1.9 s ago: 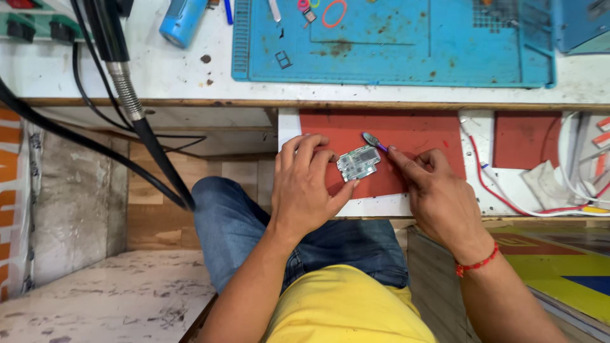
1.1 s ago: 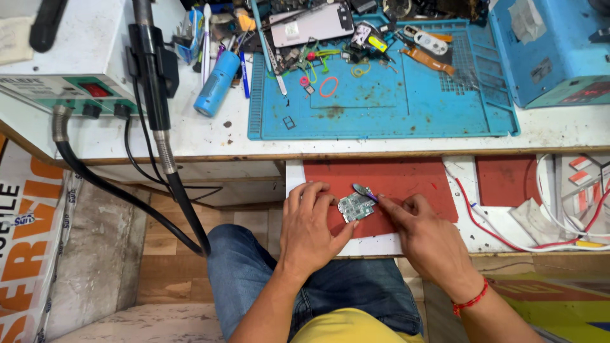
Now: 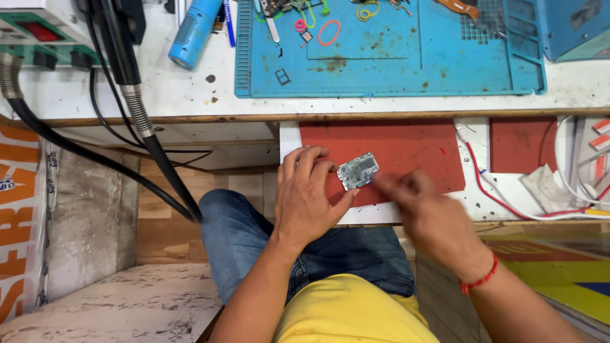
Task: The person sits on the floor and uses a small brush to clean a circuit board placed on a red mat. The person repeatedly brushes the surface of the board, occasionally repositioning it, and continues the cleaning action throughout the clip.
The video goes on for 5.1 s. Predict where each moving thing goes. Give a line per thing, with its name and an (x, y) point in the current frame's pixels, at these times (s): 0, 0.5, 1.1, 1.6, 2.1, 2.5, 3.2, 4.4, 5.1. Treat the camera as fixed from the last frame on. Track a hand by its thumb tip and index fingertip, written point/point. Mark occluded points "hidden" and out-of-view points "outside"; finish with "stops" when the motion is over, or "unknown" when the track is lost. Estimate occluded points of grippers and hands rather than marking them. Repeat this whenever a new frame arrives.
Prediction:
small purple toothbrush: (370, 178) (376, 167) (367, 170) (349, 176) (352, 180) (358, 187) (362, 183) (367, 169) (378, 168)
right hand: (402, 207)/(378, 178) (407, 202)/(380, 173) (405, 201)/(375, 171) (389, 200)/(360, 173) (389, 203)/(362, 179) (401, 206)/(376, 177) (401, 210)/(372, 182) (407, 200)/(375, 169) (407, 203)/(382, 169)

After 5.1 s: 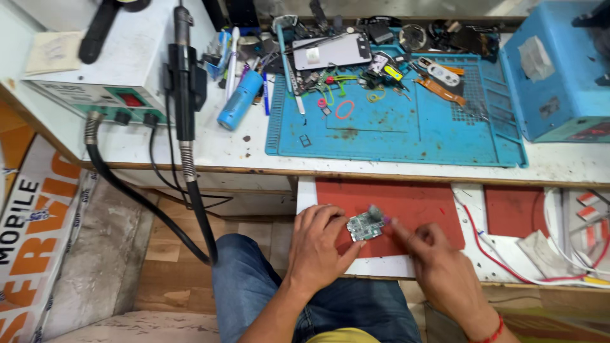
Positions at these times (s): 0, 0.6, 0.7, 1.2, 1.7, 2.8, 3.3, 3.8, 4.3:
small purple toothbrush: (386, 219) (379, 216) (376, 220) (385, 219) (386, 217) (383, 221) (373, 223) (382, 224) (373, 230)
right hand: (413, 253)/(390, 220) (409, 247)/(385, 217) (404, 248)/(384, 216) (411, 247)/(394, 220) (410, 249)/(394, 223) (411, 247)/(390, 222) (402, 252)/(382, 225) (420, 255)/(392, 224) (406, 259)/(380, 230)

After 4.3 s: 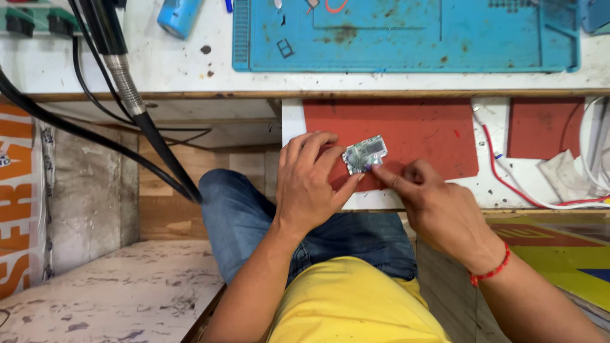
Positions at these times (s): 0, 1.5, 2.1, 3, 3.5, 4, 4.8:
small purple toothbrush: (369, 167) (391, 160) (370, 157) (378, 154) (383, 146) (385, 140) (380, 151)
right hand: (407, 197)/(377, 166) (423, 186)/(399, 155) (409, 186)/(380, 155) (405, 185)/(386, 153) (417, 181)/(393, 150) (417, 177)/(396, 146) (411, 184)/(389, 152)

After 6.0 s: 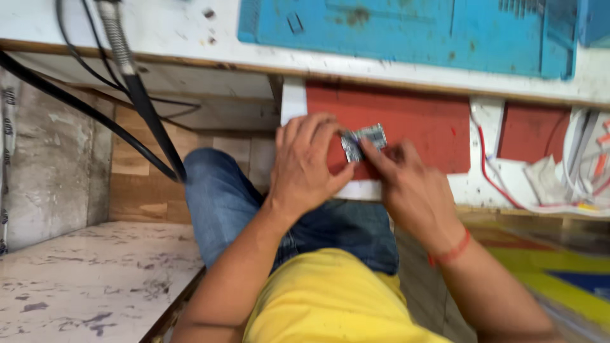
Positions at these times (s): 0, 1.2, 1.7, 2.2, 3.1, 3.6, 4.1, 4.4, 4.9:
small purple toothbrush: (360, 141) (372, 155) (371, 159) (378, 153) (368, 160) (368, 162) (367, 163) (379, 153) (379, 151)
left hand: (351, 168)/(339, 132) (357, 172)/(337, 144) stops
right hand: (387, 170)/(359, 137) (401, 186)/(380, 155) (410, 189)/(382, 160) (408, 181)/(390, 154) (402, 187)/(377, 158) (400, 188)/(377, 158) (399, 188)/(376, 159) (403, 185)/(387, 155) (406, 178)/(387, 151)

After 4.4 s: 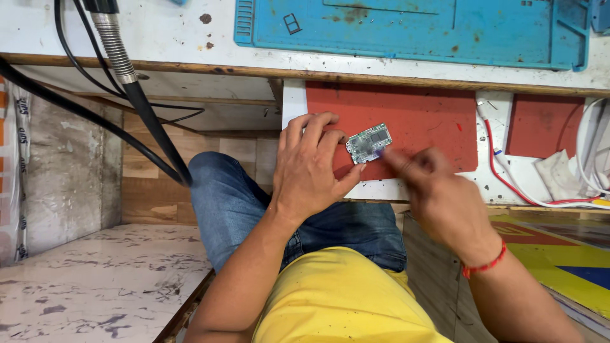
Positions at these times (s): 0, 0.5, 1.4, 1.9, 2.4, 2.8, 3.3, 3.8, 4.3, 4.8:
small purple toothbrush: (379, 151) (380, 148) (385, 139) (375, 149) (369, 157) (388, 131) (381, 148) (390, 133) (388, 134) (386, 138)
right hand: (405, 182)/(388, 152) (407, 175)/(388, 148) (413, 175)/(394, 143) (407, 180)/(385, 150) (402, 182)/(379, 155) (414, 168)/(397, 138) (405, 176)/(387, 149) (417, 168)/(397, 138) (418, 174)/(396, 139) (417, 174)/(397, 141)

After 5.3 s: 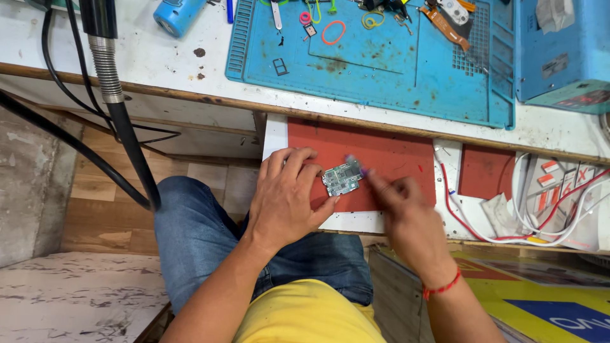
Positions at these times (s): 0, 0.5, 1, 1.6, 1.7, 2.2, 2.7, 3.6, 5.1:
small purple toothbrush: (362, 171) (362, 174) (358, 178) (367, 168) (350, 186) (348, 188) (347, 185) (368, 168) (356, 176)
right hand: (390, 209)/(373, 174) (390, 209)/(371, 178) (384, 208)/(367, 179) (398, 203)/(376, 172) (381, 215)/(358, 188) (384, 221)/(357, 187) (380, 211)/(356, 183) (395, 207)/(377, 174) (380, 207)/(364, 179)

